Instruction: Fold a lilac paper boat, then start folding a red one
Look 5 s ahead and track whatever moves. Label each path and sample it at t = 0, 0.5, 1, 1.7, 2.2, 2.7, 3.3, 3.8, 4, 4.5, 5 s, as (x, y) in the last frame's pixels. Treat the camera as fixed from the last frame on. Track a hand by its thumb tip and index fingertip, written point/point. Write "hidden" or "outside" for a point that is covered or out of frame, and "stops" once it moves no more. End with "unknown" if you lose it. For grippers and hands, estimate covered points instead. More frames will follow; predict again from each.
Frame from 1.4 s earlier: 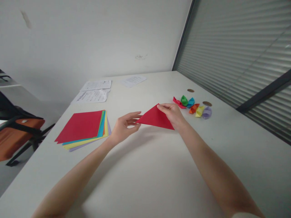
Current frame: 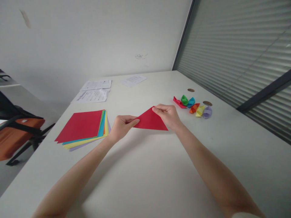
red paper folded into a triangle: (151, 121) (152, 117) (152, 117) (151, 117) (153, 117) (153, 117) (153, 118) (151, 123) (150, 124) (144, 131) (163, 112)
left hand: (139, 120)/(140, 119) (138, 118)/(137, 116) (136, 115)/(136, 116) (135, 116)/(134, 116) (136, 117)/(134, 116) (136, 116)/(134, 118) (139, 118)/(138, 116) (141, 122)/(140, 123) (141, 123)/(140, 125) (142, 125)/(142, 129) (131, 122)/(129, 123)
right hand: (152, 108)/(152, 114) (156, 105)/(154, 108) (156, 105)/(155, 107) (155, 106)/(155, 109) (157, 105)/(155, 106) (157, 105)/(157, 109) (155, 107)/(155, 110) (151, 110)/(152, 115) (149, 112)/(151, 118) (143, 118)/(143, 123) (165, 101)/(165, 103)

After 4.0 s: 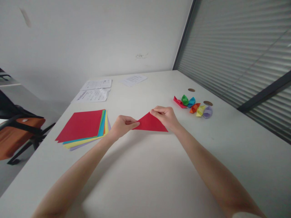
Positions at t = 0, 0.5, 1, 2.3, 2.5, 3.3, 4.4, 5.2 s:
red paper folded into a triangle: (150, 124) (144, 131) (163, 112) (149, 126) (144, 133) (132, 125) (134, 123) (138, 128)
left hand: (141, 123)/(140, 124) (142, 124)/(142, 129) (131, 122)/(129, 122) (141, 128)/(138, 130) (142, 130)/(138, 134) (138, 120)/(138, 118) (133, 112)/(136, 113) (136, 116)/(136, 118)
right hand: (149, 111)/(151, 117) (142, 117)/(143, 123) (165, 100)/(165, 103) (147, 114)/(148, 118) (141, 120)/(141, 123) (147, 116)/(146, 120) (150, 109)/(149, 112) (149, 110)/(149, 113)

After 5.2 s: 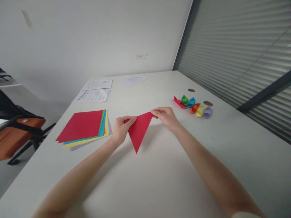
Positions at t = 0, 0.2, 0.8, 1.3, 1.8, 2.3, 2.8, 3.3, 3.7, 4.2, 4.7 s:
red paper folded into a triangle: (139, 128) (138, 129) (138, 128) (138, 125) (138, 123) (137, 123) (136, 122) (137, 123) (137, 121) stops
left hand: (137, 117)/(137, 118) (137, 117)/(137, 119) (136, 115)/(135, 115) (134, 115)/(133, 116) (133, 113)/(132, 118) (133, 112)/(132, 113) (131, 111)/(130, 112) (134, 113)/(133, 116) stops
right hand: (150, 111)/(150, 114) (149, 112)/(149, 115) (150, 112)/(152, 115) (151, 111)/(153, 114) stops

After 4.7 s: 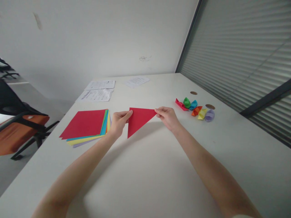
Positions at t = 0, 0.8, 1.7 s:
red paper folded into a triangle: (138, 119) (137, 120) (137, 124)
left hand: (134, 112)/(134, 115) (131, 113)/(133, 116) (135, 117)/(136, 120)

